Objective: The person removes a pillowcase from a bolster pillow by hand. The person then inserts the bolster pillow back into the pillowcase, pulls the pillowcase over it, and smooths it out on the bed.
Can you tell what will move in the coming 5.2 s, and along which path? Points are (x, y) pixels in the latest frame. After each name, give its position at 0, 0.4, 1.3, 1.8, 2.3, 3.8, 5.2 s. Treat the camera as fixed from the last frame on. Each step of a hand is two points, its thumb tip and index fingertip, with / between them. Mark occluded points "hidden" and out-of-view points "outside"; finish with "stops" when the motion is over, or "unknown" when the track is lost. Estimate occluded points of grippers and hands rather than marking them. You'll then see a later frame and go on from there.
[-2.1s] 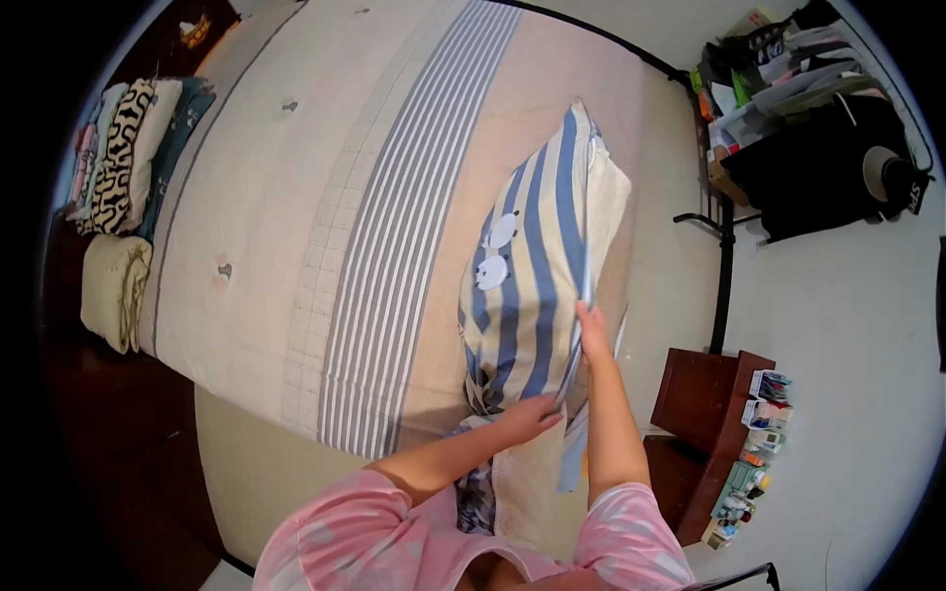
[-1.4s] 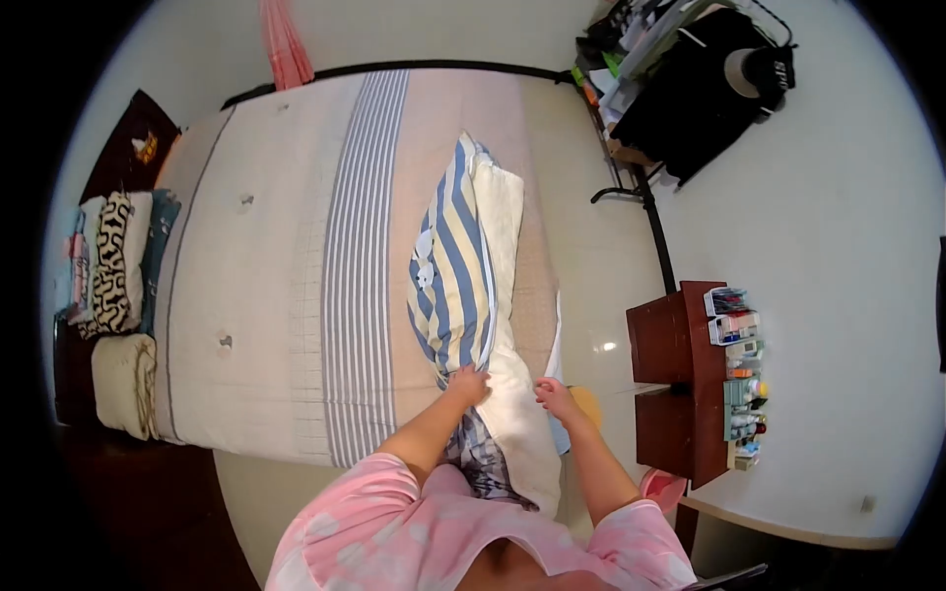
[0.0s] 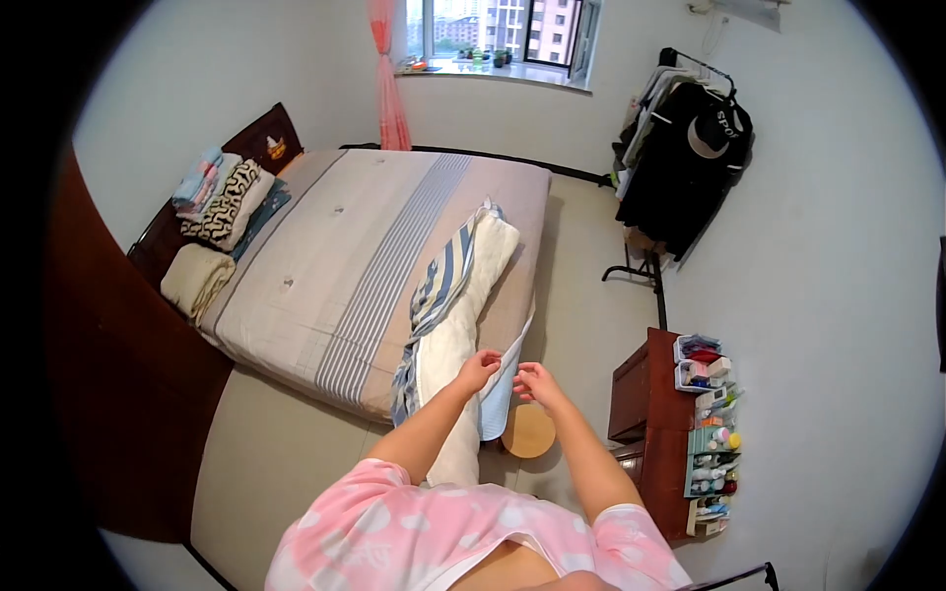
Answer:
blue and cream striped pillowcase: (440, 287) (440, 287) (440, 287) (440, 287) (440, 287) (453, 244) (465, 228)
left hand: (500, 364)/(500, 356) (515, 341)/(515, 336) (580, 282)/(578, 280) (524, 243)/(521, 243) (487, 215)/(483, 216) (490, 187)/(488, 189) (506, 188)/(504, 192)
right hand: (520, 371)/(518, 368) (568, 309)/(561, 310) (636, 223)/(630, 225) (570, 192)/(566, 195) (514, 192)/(513, 196) (495, 195)/(497, 191) (507, 199)/(507, 199)

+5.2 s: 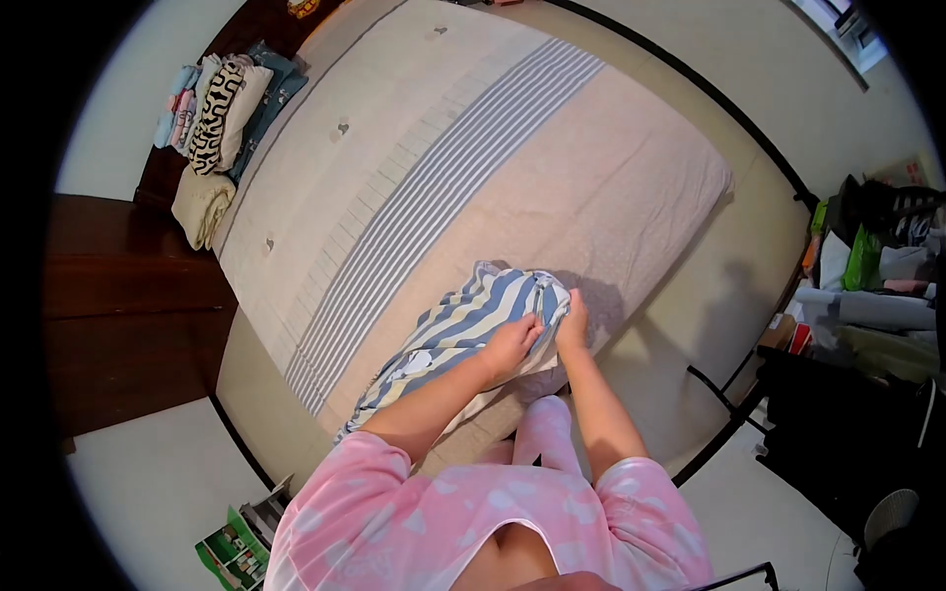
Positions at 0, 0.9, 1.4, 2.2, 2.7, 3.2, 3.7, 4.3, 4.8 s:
blue and cream striped pillowcase: (448, 328) (478, 337) (470, 351) (417, 328) (397, 321) (411, 312) (411, 300) (348, 377) (318, 428)
long white bolster pillow: (476, 402) (476, 402) (476, 402) (476, 402) (407, 387) (411, 385) (410, 381) (377, 425) (350, 453)
left hand: (538, 328)/(533, 328) (502, 267)/(496, 259) (508, 270)/(506, 265) (483, 303)/(486, 287) (462, 263)/(460, 256) (489, 295)/(473, 287) (490, 311)/(480, 301) (450, 343)/(449, 328) (429, 382)/(420, 367)
right hand: (558, 301)/(564, 293) (558, 306)/(565, 293) (520, 302)/(536, 280) (512, 294)/(532, 277) (505, 309)/(505, 301) (509, 295)/(508, 279) (525, 274)/(528, 272) (453, 344)/(449, 333) (416, 394)/(411, 385)

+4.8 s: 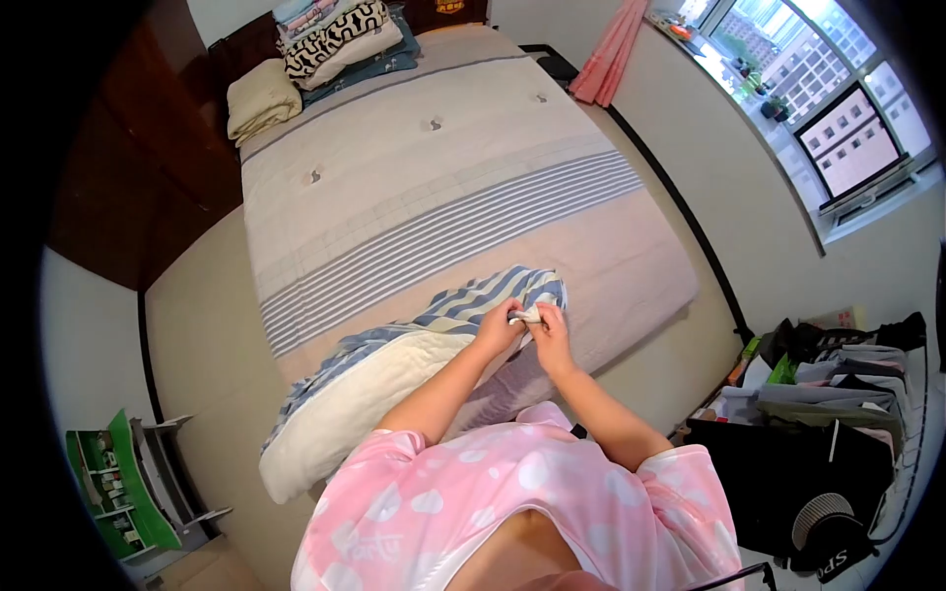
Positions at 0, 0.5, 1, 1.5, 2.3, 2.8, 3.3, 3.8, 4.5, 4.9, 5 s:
blue and cream striped pillowcase: (443, 315) (438, 319) (439, 320) (416, 328) (437, 307) (434, 306) (452, 302) (486, 298) (473, 267) (495, 296) (498, 306)
long white bolster pillow: (395, 374) (391, 378) (387, 380) (388, 374) (388, 374) (388, 374) (388, 374) (423, 376) (422, 338) (457, 385) (459, 395)
left hand: (522, 325)/(520, 311) (519, 323)/(522, 309) (520, 326)/(526, 318) (456, 312)/(460, 300) (525, 337)/(518, 328) (504, 340)/(504, 330) (527, 356)/(528, 334) (542, 336)/(537, 325) (517, 244)/(519, 234) (564, 345)/(569, 331) (567, 354)/(572, 344)
right hand: (530, 321)/(531, 313) (536, 321)/(536, 314) (531, 326)/(536, 310) (573, 316)/(581, 307) (572, 327)/(579, 320) (569, 338)/(574, 330) (581, 332)/(582, 322) (595, 302)/(594, 306) (530, 243)/(525, 227) (583, 317)/(575, 305) (588, 329)/(582, 318)

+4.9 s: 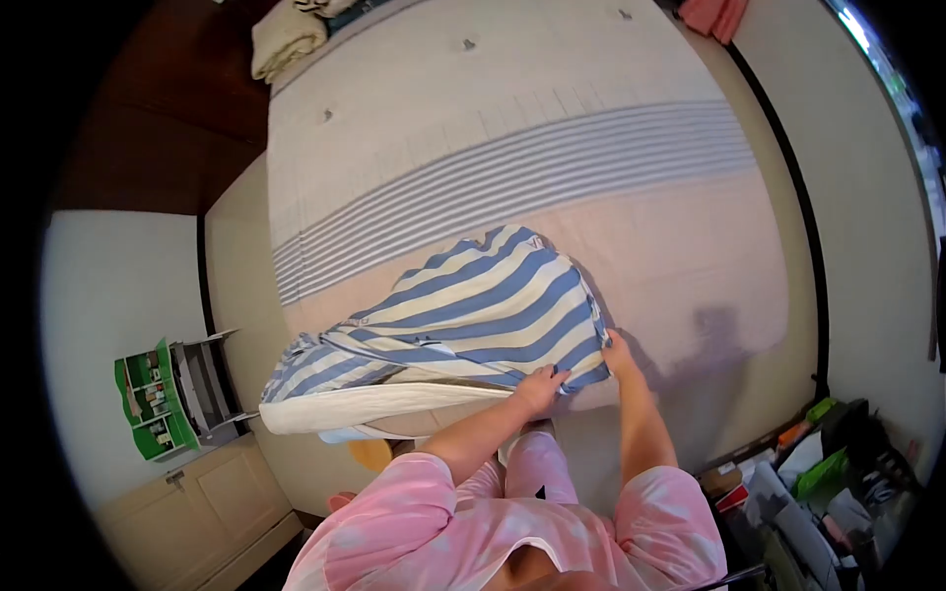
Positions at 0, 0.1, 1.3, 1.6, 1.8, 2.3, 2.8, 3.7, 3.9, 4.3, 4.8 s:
blue and cream striped pillowcase: (458, 315) (460, 327) (450, 323) (459, 315) (461, 306) (476, 337) (443, 315) (474, 328) (475, 315) (442, 294) (442, 294)
long white bolster pillow: (406, 400) (409, 410) (437, 403) stops
left hand: (550, 390)/(565, 372) (552, 400)/(567, 386) (526, 338)/(534, 327) (475, 325)/(465, 303) (480, 337)/(471, 309) (485, 300)/(482, 296) (512, 317)/(523, 279) (481, 281)/(494, 273) (472, 277)/(473, 251) (398, 361)/(393, 343) (339, 423)/(338, 414)
right hand: (601, 348)/(598, 327) (607, 363)/(606, 344) (600, 355)/(616, 337) (495, 314)/(492, 305) (505, 297)/(503, 288) (564, 300)/(565, 282) (546, 328)/(556, 291) (588, 325)/(582, 307) (594, 345)/(595, 328) (524, 383)/(528, 359) (457, 420)/(447, 400)

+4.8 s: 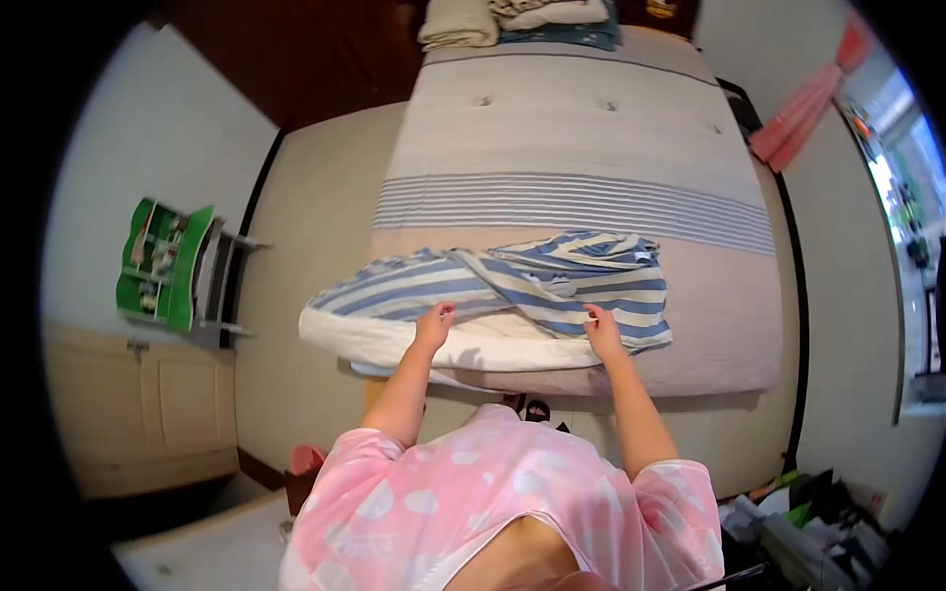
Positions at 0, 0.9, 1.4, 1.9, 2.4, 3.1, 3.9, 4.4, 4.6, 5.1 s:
blue and cream striped pillowcase: (510, 285) (510, 285) (510, 285) (475, 302) (459, 297) (403, 277) stops
long white bolster pillow: (480, 346) (480, 346) (480, 346) (480, 346) (480, 346) (480, 346) (480, 346) (480, 346) (427, 354) (427, 369)
left hand: (454, 314)/(452, 309) (364, 369)/(362, 361) (328, 350)/(326, 341) (332, 343)/(330, 335) (342, 323)/(342, 317) (319, 296)/(325, 291) (301, 321)/(307, 315) (307, 324)/(314, 310) (315, 322)/(324, 312) (297, 322)/(303, 320)
right hand: (587, 325)/(586, 306) (492, 348)/(490, 338) (421, 359)/(423, 349) (446, 264)/(453, 252) (416, 308)/(415, 300) (387, 355)/(392, 349) (319, 381)/(326, 376) (330, 376)/(337, 372) (352, 339)/(364, 340) (349, 325)/(364, 334)

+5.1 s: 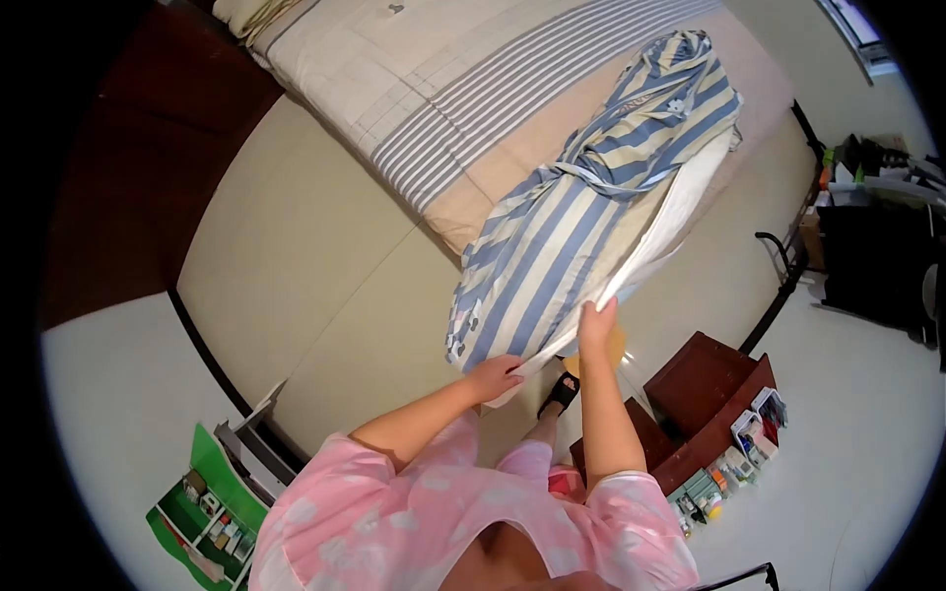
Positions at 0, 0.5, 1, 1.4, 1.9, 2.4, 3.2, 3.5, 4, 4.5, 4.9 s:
blue and cream striped pillowcase: (579, 207) (579, 207) (579, 207) (579, 207) (579, 207) (579, 207) (579, 207) (579, 207) (612, 197) (714, 68) (622, 138)
long white bolster pillow: (618, 278) (576, 237) (560, 247) (578, 246) (631, 220) (624, 204) (618, 183) (605, 170) (643, 177) (665, 169) (661, 144)
left hand: (522, 380)/(520, 369) (487, 357)/(479, 323) (493, 357)/(470, 327) (523, 363)/(518, 349) (632, 259)/(638, 275) (639, 181)/(635, 143) (673, 127)/(668, 92) (666, 102)/(660, 80) (691, 117)/(696, 95) (621, 157)/(636, 95) (665, 74)/(654, 59)
right hand: (587, 301)/(603, 292) (511, 313)/(516, 286) (509, 371)/(526, 356) (522, 413)/(547, 376) (594, 413)/(643, 388) (648, 235)/(658, 227) (620, 317)/(627, 315) (566, 294)/(590, 293) (691, 258)/(698, 256) (680, 113)/(678, 121) (702, 184)/(712, 184)

